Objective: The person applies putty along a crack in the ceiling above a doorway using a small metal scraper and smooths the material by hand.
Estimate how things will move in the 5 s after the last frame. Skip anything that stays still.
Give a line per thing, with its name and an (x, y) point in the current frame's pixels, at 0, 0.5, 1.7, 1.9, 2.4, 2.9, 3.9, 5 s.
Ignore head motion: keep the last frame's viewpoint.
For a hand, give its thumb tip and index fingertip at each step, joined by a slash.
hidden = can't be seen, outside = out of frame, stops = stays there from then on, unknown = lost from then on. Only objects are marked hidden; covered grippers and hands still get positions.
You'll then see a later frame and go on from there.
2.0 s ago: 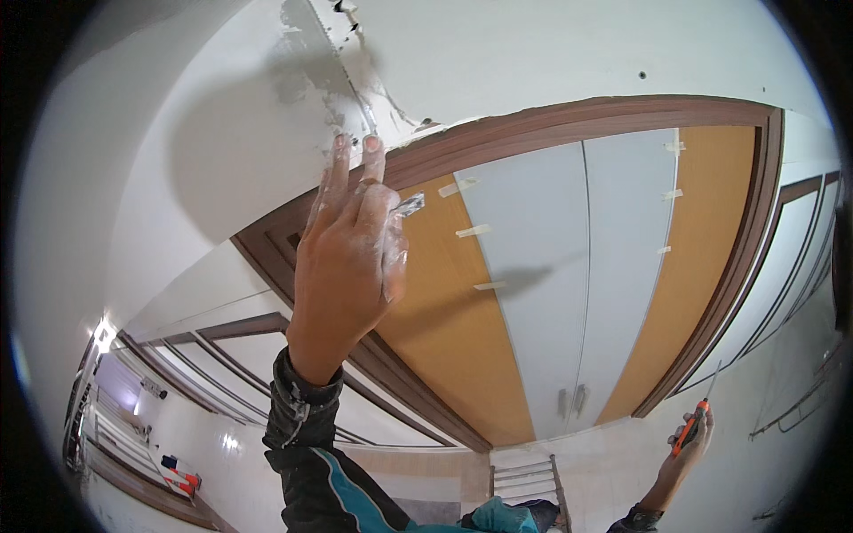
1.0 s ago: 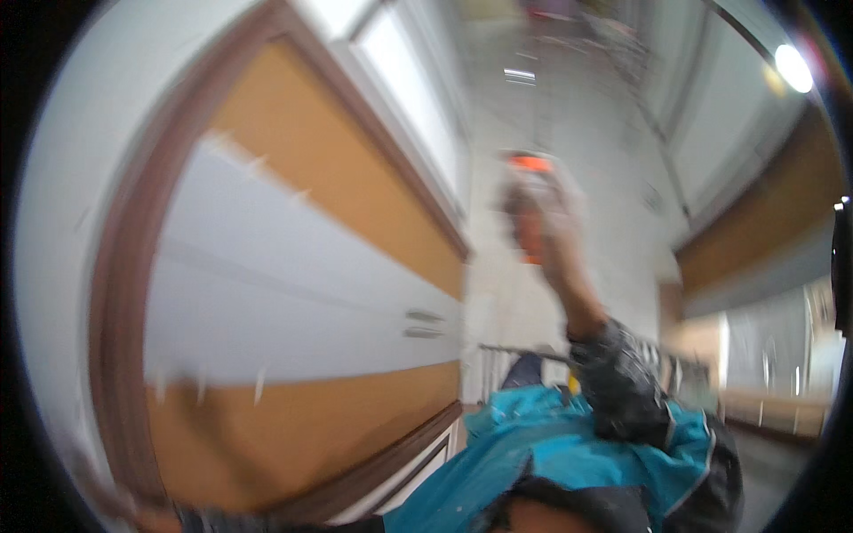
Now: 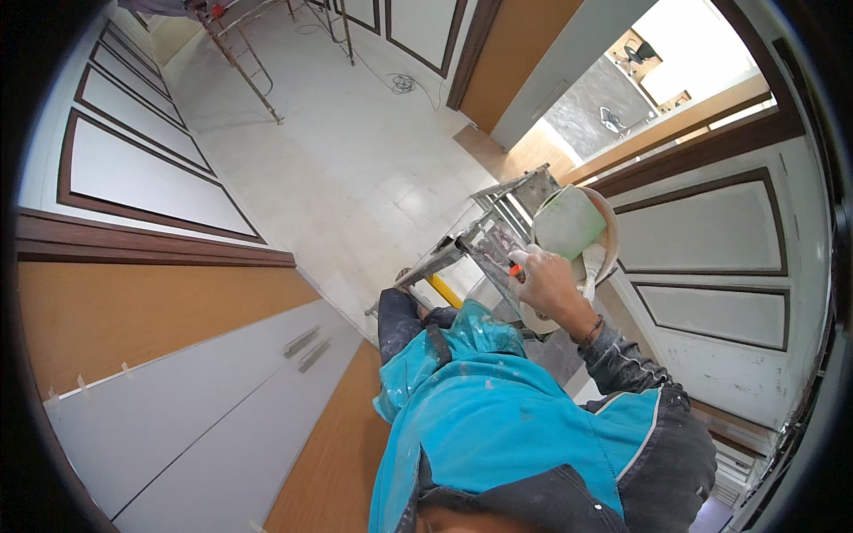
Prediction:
orange utility knife: (517, 270) (570, 247) hidden hidden hidden hidden hidden hidden
left hand: (145, 519)/(134, 510) outside unknown
right hand: (516, 278)/(517, 262) (579, 252)/(563, 245) (232, 347)/(219, 349) (271, 397)/(268, 402) (367, 294)/(366, 293) (391, 273)/(390, 271) (399, 266)/(401, 264) (394, 270)/(397, 266)

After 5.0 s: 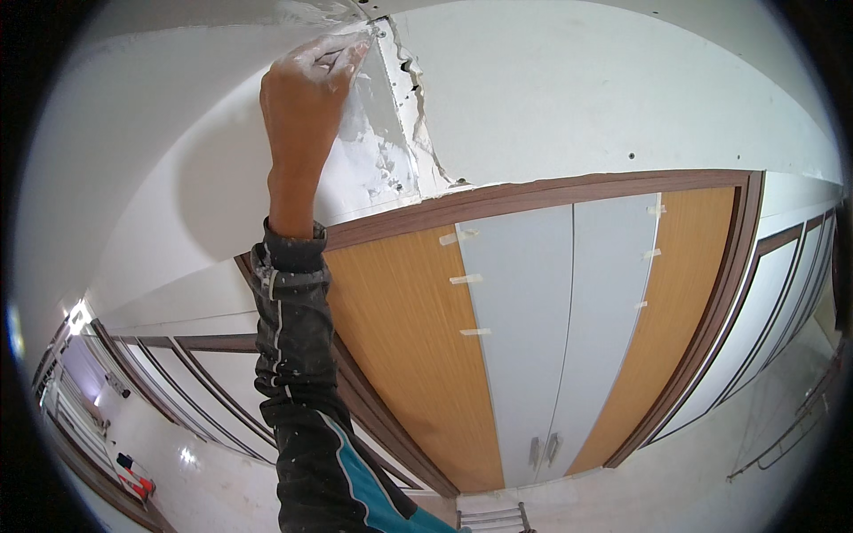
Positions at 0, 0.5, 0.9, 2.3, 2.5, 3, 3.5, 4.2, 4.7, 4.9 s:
small metal scraper: (360, 41) (367, 47) (363, 53) (364, 52) (359, 60) (363, 52) (361, 65) (368, 55) stops
left hand: (362, 46)/(348, 41) (365, 49)/(352, 46) (361, 53)/(349, 46) (369, 50)/(359, 46) (366, 59)/(355, 47) (368, 48)/(354, 38) (360, 69)/(351, 62) (370, 64)/(364, 40) stops

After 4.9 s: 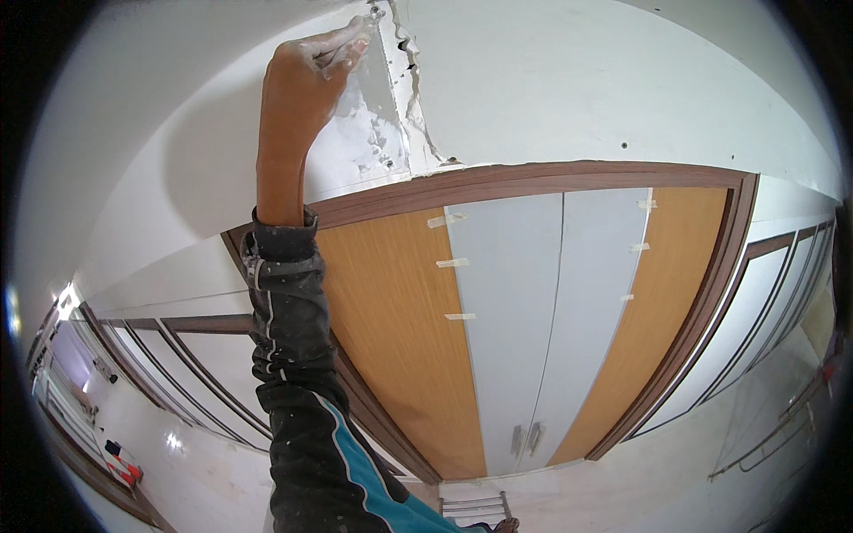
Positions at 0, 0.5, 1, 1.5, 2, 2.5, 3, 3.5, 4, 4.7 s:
small metal scraper: (364, 32) (361, 55) (362, 50) (362, 77) (357, 43) (348, 98) (355, 118) (344, 68) (364, 29) (357, 33)
left hand: (361, 43)/(357, 18) (355, 70)/(345, 50) (353, 62)/(349, 42) (358, 88)/(355, 64) (345, 59)/(343, 47) (336, 100)/(338, 91) (336, 130)/(338, 108) (347, 68)/(342, 48) (356, 34)/(352, 21) (354, 40)/(347, 28)

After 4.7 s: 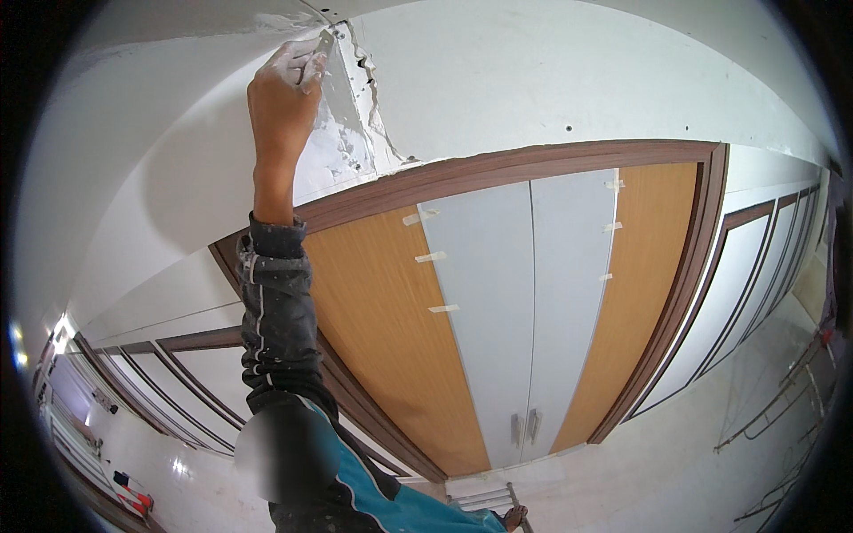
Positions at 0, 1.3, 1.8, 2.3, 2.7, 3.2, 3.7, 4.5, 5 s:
small metal scraper: (321, 53) (327, 72) (339, 66) (325, 92) (335, 96) (331, 93) (329, 65) (328, 79) (332, 102)
left hand: (319, 60)/(313, 49) (317, 84)/(319, 68) (329, 81)/(328, 67) (311, 114)/(314, 88) (334, 109)/(328, 87) (327, 101)/(324, 79) (327, 75)/(325, 57) (327, 92)/(322, 69) (332, 110)/(322, 87)

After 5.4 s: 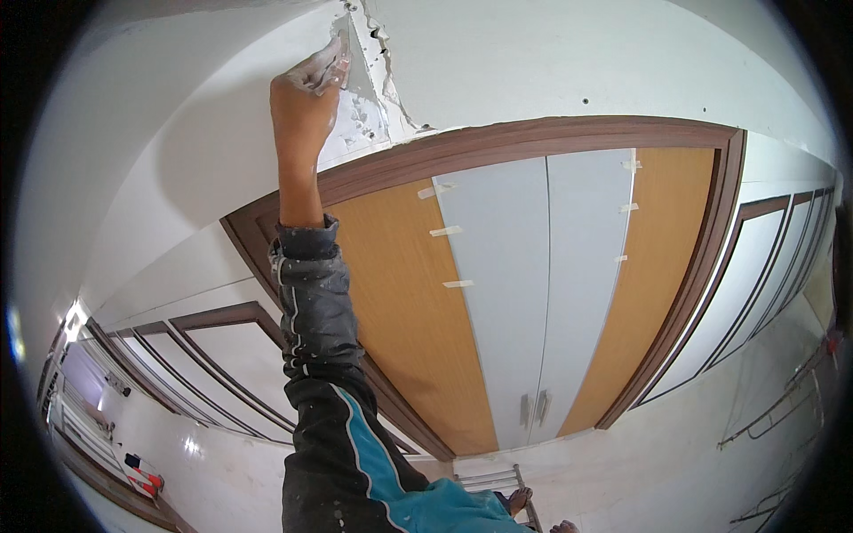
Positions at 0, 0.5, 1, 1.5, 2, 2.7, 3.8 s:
small metal scraper: (343, 52) (349, 81) (354, 97) (354, 83) (360, 112) (347, 74) (357, 108)
left hand: (346, 64)/(335, 46) (348, 85)/(339, 64) (352, 105)/(344, 88) (349, 89)/(341, 69) (357, 123)/(348, 103) (344, 86)/(336, 71) (349, 127)/(344, 104)

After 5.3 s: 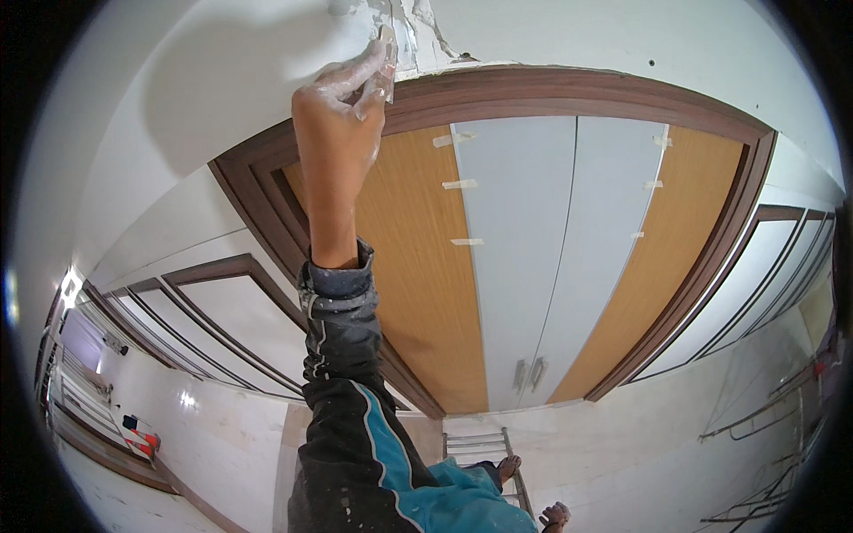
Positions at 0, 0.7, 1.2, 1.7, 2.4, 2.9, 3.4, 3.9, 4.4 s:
small metal scraper: (388, 56) (390, 62) (392, 73) (388, 69) (438, 184) (337, 18) (412, 47) outside outside
left hand: (377, 79)/(375, 47) (385, 82)/(374, 52) (394, 92)/(381, 69) (383, 85)/(375, 66) (437, 195)/(436, 164) (345, 30)/(340, 25) (418, 55)/(411, 55) outside outside
right hand: (550, 508)/(556, 501) (549, 504)/(555, 496) (550, 498)/(558, 490) (551, 497)/(557, 489) (564, 493)/(562, 487) (550, 497)/(558, 489) stops

